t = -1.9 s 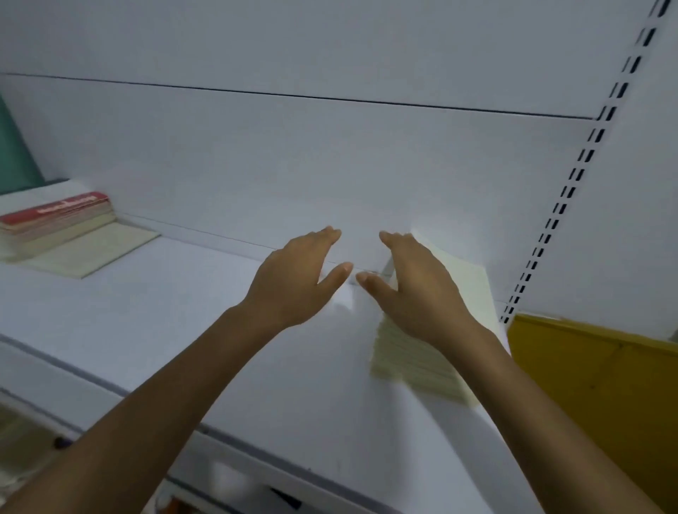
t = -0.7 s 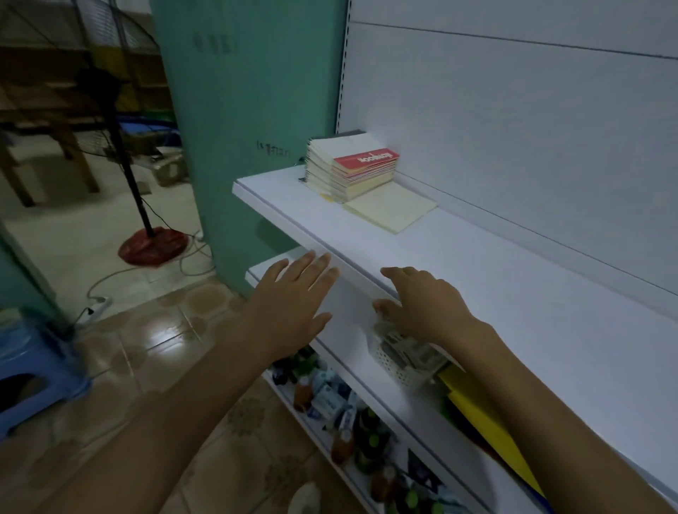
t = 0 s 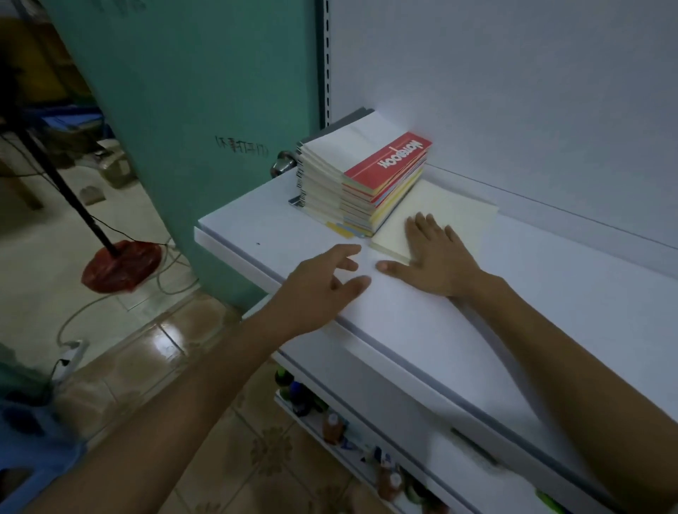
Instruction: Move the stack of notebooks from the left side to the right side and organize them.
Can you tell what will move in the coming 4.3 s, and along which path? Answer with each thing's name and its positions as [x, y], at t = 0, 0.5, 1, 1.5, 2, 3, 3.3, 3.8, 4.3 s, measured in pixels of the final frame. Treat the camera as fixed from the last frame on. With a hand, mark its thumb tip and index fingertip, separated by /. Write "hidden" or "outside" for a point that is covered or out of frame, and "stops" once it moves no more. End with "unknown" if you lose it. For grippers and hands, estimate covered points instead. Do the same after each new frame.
cream notebook: [440, 219] [441, 234] [395, 188] [369, 172] [387, 230] [372, 232] [633, 492] hidden hidden
cream notebook: hidden hidden [441, 242] [425, 243] [479, 254] [399, 298] outside hidden hidden
left hand: [369, 275]/[363, 244] [407, 218]/[410, 252] [339, 208]/[350, 189] [315, 201]/[323, 188] [329, 229]/[344, 224] [323, 282]/[335, 269] outside unknown
right hand: [378, 263]/[411, 218] [395, 254]/[412, 237] [447, 212]/[461, 190] [355, 262]/[394, 231] [533, 280]/[504, 279] [455, 398]/[440, 385] outside unknown

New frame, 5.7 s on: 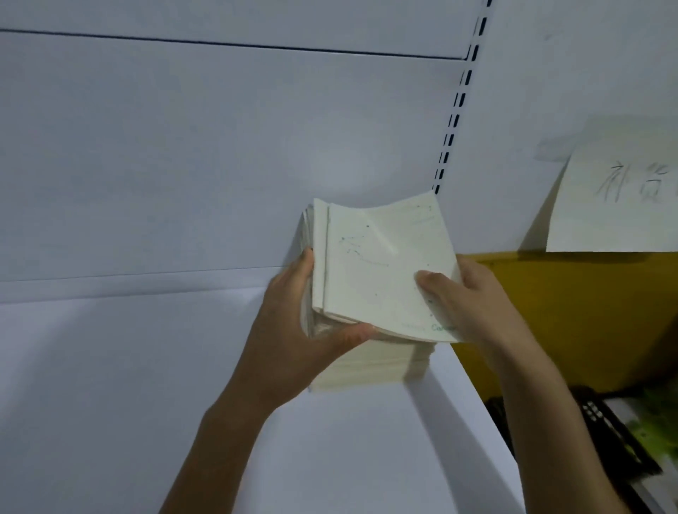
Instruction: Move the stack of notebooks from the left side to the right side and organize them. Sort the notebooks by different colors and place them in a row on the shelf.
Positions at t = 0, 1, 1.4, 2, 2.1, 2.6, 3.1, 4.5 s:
cream notebook: [387, 268] [367, 271] [355, 274] [365, 270] [369, 270] [354, 260] stops
left hand: [378, 337]/[329, 238] [328, 237]/[328, 245] [309, 249]/[312, 259] [324, 243]/[337, 259] [326, 241]/[342, 258] [247, 260]/[220, 226] unknown
right hand: [425, 276]/[425, 285] [413, 238]/[383, 250] [391, 252]/[384, 255] [398, 262]/[381, 271] [405, 254]/[388, 266] [380, 270]/[391, 209] outside outside

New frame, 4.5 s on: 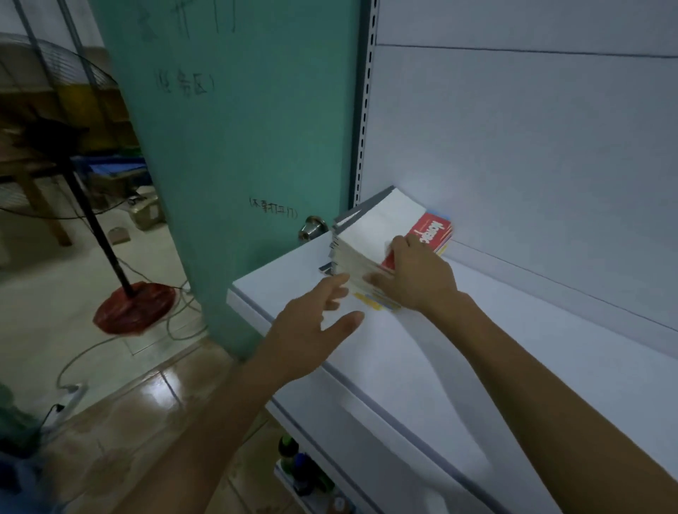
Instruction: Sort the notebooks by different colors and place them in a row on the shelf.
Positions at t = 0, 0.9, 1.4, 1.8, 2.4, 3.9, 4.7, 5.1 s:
red-striped notebook: [392, 225] [338, 227] [344, 229] [407, 260] outside outside outside outside
blue-striped notebook: hidden hidden [404, 253] [498, 292] outside outside outside outside
yellow-striped notebook: hidden hidden hidden [408, 226] [408, 226] [408, 226] [398, 234] [427, 286]
left hand: [362, 309]/[350, 275] [324, 263]/[334, 258] [327, 264]/[337, 256] [379, 291]/[388, 281] outside outside [374, 272]/[379, 250] [380, 293]/[396, 284]
right hand: [369, 271]/[393, 254] [415, 231]/[444, 235] [423, 271]/[444, 276] [513, 339]/[545, 335] outside outside [427, 311]/[419, 308] [440, 272]/[419, 276]

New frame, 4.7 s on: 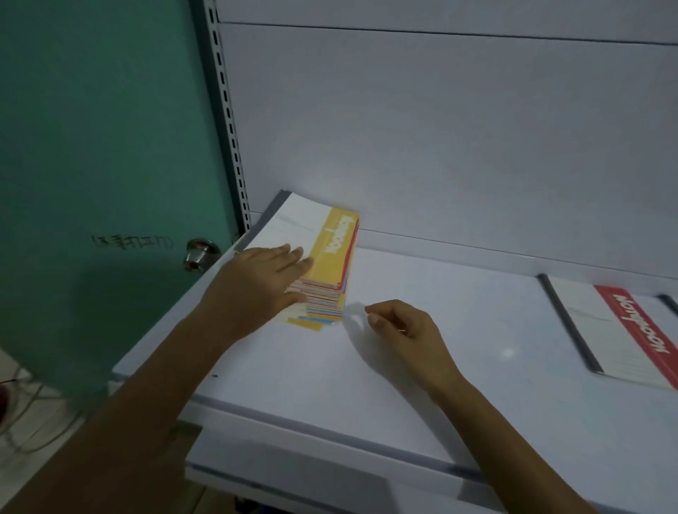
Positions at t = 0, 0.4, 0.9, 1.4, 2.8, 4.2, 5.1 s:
yellow-striped notebook: [302, 237] [349, 282] [384, 297] [385, 298] [484, 310] hidden hidden
yellow-striped notebook: hidden [283, 226] [301, 234] [279, 163] [467, 301] stops
red-striped notebook: hidden hidden hidden [317, 242] [317, 242] [301, 259] [382, 317]
blue-striped notebook: hidden hidden hidden hidden hidden [310, 214] [291, 234]
left hand: [304, 294]/[299, 266] [328, 321]/[340, 304] [296, 243]/[271, 224] [255, 172]/[244, 124] [426, 332]/[429, 299] [317, 327]/[319, 297] [266, 236]/[250, 226]
right hand: [373, 317]/[363, 316] [378, 275]/[356, 284] [401, 299]/[393, 286] [401, 297]/[394, 283] [473, 354]/[500, 305] [388, 279]/[381, 293] [413, 317]/[408, 309]

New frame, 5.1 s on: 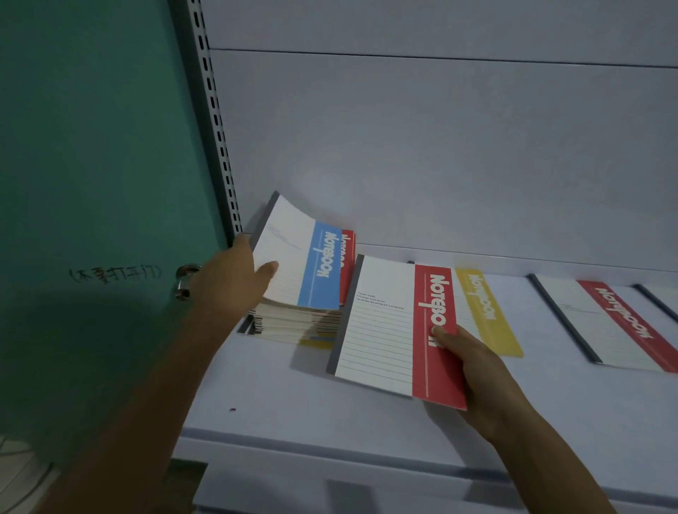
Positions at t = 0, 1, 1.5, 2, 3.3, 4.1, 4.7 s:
red-striped notebook: [400, 331] [620, 323] [632, 328] [599, 320] stops
blue-striped notebook: [298, 254] [532, 318] [605, 316] outside outside stops
red-striped notebook: [347, 260] [347, 260] [347, 260] [347, 260] [347, 260] [312, 280] [402, 344]
yellow-striped notebook: hidden hidden hidden hidden hidden [309, 234] [309, 259]
left hand: [273, 258]/[254, 249] [514, 329]/[512, 318] [606, 335]/[595, 321] outside [640, 337]/[615, 323] [304, 316]/[303, 305] [304, 263]/[264, 222]
right hand: [430, 328]/[423, 320] [654, 309]/[648, 307] [660, 300]/[666, 285] outside [634, 317]/[622, 297] [387, 287]/[365, 312] [421, 331]/[412, 329]

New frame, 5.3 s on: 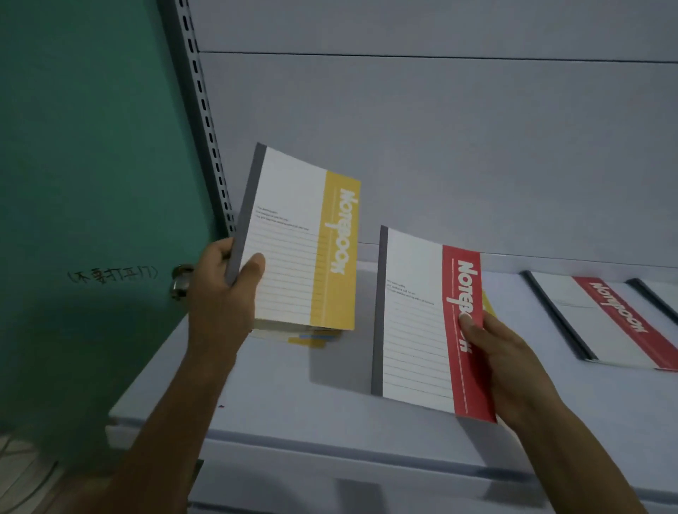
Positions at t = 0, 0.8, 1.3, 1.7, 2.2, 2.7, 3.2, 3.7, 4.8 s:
red-striped notebook: [432, 323] [618, 320] [576, 321] [580, 321] [594, 319] [594, 319] [594, 319] [594, 319] hidden
yellow-striped notebook: [299, 240] [452, 310] [461, 302] [456, 302] [462, 301] stops
red-striped notebook: hidden [298, 262] [298, 262] [298, 262] [298, 262] [344, 301] [369, 337] [396, 332] [595, 321]
blue-striped notebook: hidden hidden hidden hidden hidden [291, 249] [297, 261] [327, 214] [612, 301]
left hand: [258, 255]/[253, 243] [421, 317]/[410, 290] [530, 357]/[486, 325] [518, 348]/[483, 316] [416, 306]/[399, 276] [364, 356]/[354, 328] [294, 272]/[256, 263] [288, 237]/[284, 235] [577, 315]/[558, 309]
right hand: [461, 315]/[448, 314] [656, 297]/[658, 291] [629, 306]/[623, 312] [628, 302]/[624, 302] [443, 301]/[434, 303] [408, 281]/[362, 304] [389, 322]/[381, 318] [431, 326]/[423, 315] [616, 304]/[641, 283]

